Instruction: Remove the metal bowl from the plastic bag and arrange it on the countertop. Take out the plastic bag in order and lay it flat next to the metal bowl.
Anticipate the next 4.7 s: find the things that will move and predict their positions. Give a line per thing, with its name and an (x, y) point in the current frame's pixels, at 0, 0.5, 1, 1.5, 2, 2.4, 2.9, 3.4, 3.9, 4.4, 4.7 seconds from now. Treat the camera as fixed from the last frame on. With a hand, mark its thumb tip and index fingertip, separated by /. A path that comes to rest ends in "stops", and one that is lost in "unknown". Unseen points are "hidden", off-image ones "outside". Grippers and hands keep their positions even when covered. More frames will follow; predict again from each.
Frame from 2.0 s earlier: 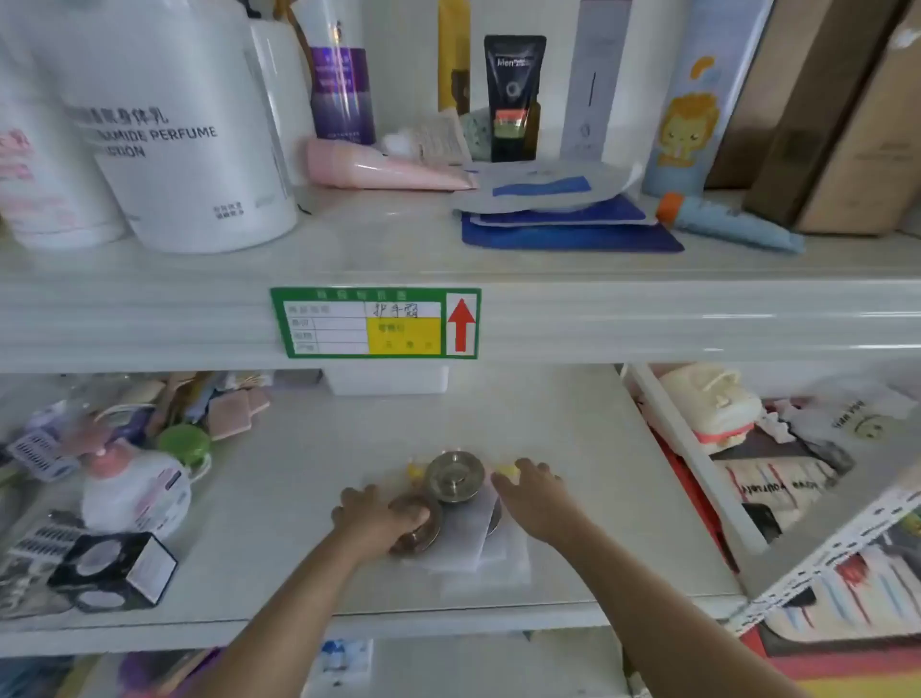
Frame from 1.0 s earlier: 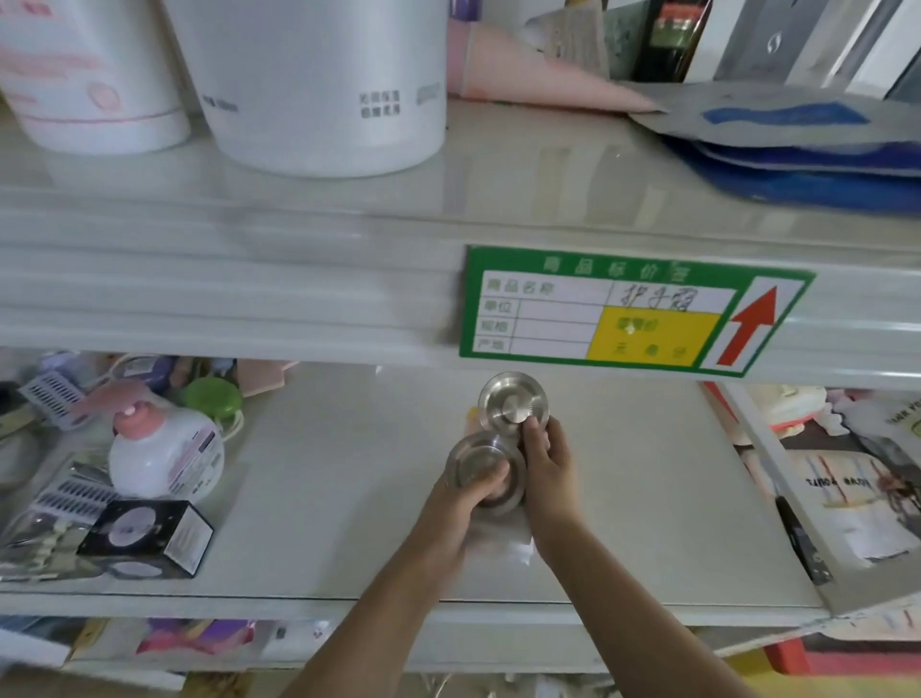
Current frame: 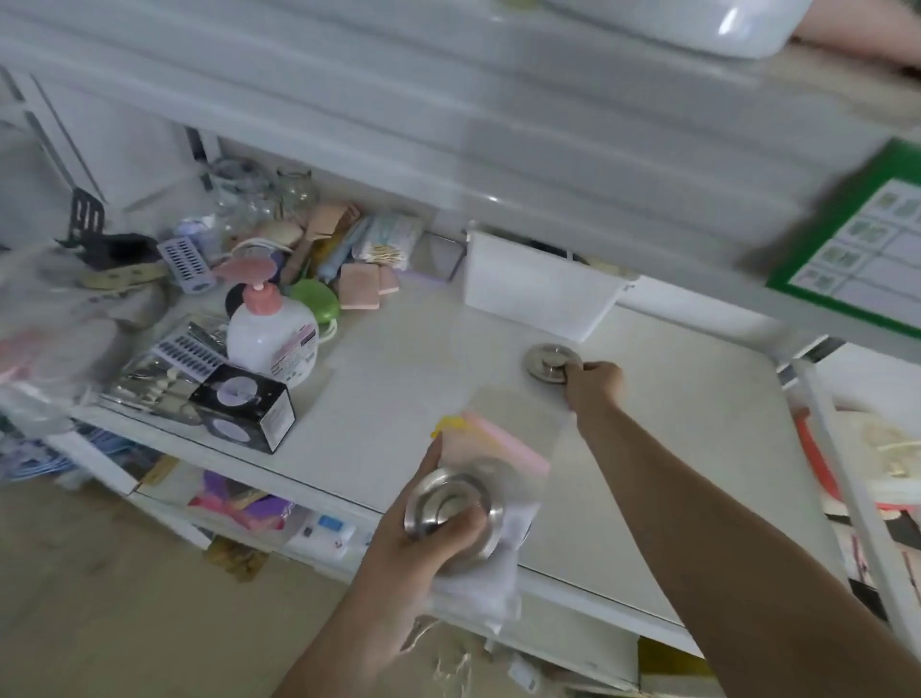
medium metal bowl: (452, 517) (465, 469) (515, 499) (555, 418) (543, 415) (550, 418) (550, 418) (550, 418) (541, 415) (544, 423) (544, 423)
large metal bowl: hidden hidden hidden hidden (478, 492) (489, 488) (541, 479) (531, 504) stops
pink-trimmed translucent bag: (492, 528) (492, 516) (523, 556) (462, 522) (466, 513) (482, 504) (457, 502) (380, 484) (384, 489) (395, 492) (412, 497)
left hand: (486, 522)/(457, 440) (494, 470)/(498, 458) (542, 599)/(535, 518) (467, 511)/(445, 473) (460, 508)/(447, 463) (463, 494)/(472, 456) (442, 517)/(447, 454) (365, 502)/(363, 441) (388, 513)/(363, 446) (375, 509)/(367, 449) (389, 514)/(387, 451)
right hand: (570, 368)/(567, 378) (516, 426)/(519, 444) (544, 481)/(551, 492) (573, 431)/(580, 447) (564, 413)/(581, 423) (519, 469)/(520, 462) (572, 480)/(556, 484) (555, 489)/(563, 490) (539, 441)/(538, 408) (546, 386)/(552, 363) (550, 378)/(555, 355)

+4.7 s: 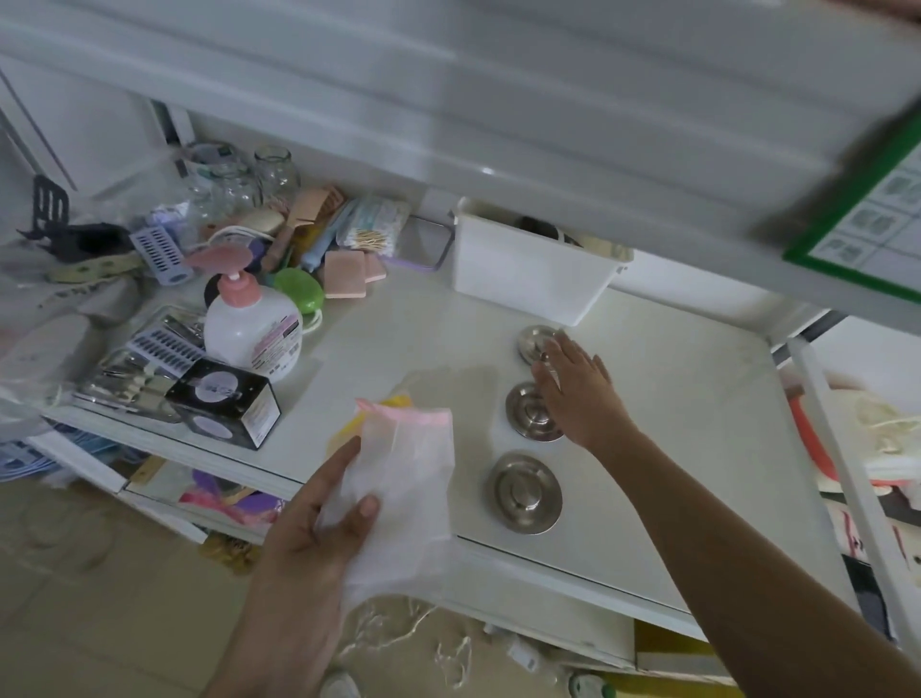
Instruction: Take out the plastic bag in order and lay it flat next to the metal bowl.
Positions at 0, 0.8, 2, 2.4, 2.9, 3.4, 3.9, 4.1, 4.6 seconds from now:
pink-trimmed translucent bag: (400, 492) (716, 505) (632, 396) (639, 403) stops
small yellow-trimmed translucent bag: hidden (480, 471) (424, 538) (554, 542) (745, 471) (716, 438) (736, 441) stops
orange-trimmed translucent bag: hidden hidden hidden hidden (541, 548) (566, 582) (642, 600) (699, 612) (685, 497)
left hand: (377, 511)/(373, 446) (490, 497)/(481, 445) (452, 548)/(358, 461) (586, 601)/(560, 523) (531, 547)/(539, 496) (563, 587)/(559, 526) (651, 633)/(615, 508) outside/(634, 516) outside/(574, 573)
right hand: (542, 365)/(547, 341) (796, 484)/(746, 471) (610, 421)/(614, 400) (605, 505)/(593, 518) (768, 427)/(759, 431) (746, 431)/(763, 433) (672, 545)/(665, 567) (738, 536)/(712, 556) (728, 460)/(706, 462)

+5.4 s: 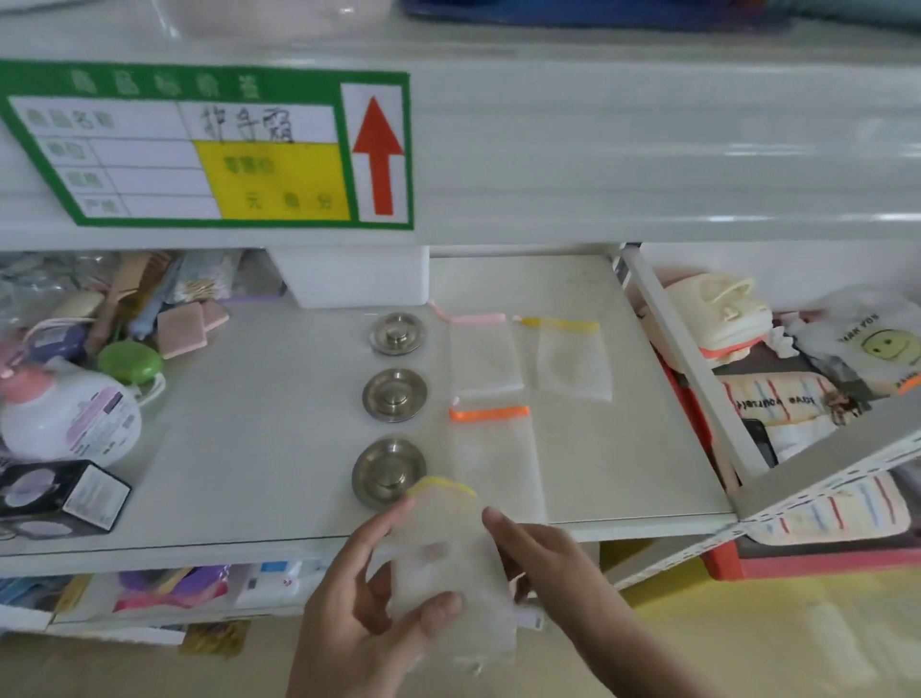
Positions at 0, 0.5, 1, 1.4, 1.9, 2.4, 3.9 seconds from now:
large yellow-trimmed translucent bag: (449, 573) (620, 459) (629, 461) (604, 464) stops
left hand: (466, 648)/(434, 518) (507, 616)/(514, 572) (503, 611)/(518, 573) (454, 636)/(467, 592) (446, 691)/(439, 634) (436, 636)/(445, 585) (401, 486)/(395, 452)
right hand: (485, 507)/(469, 564) (568, 424)/(559, 430) (620, 424)/(650, 406) (559, 351)/(558, 326) (475, 358)/(475, 323) (489, 351)/(497, 321) (504, 523)/(496, 468)

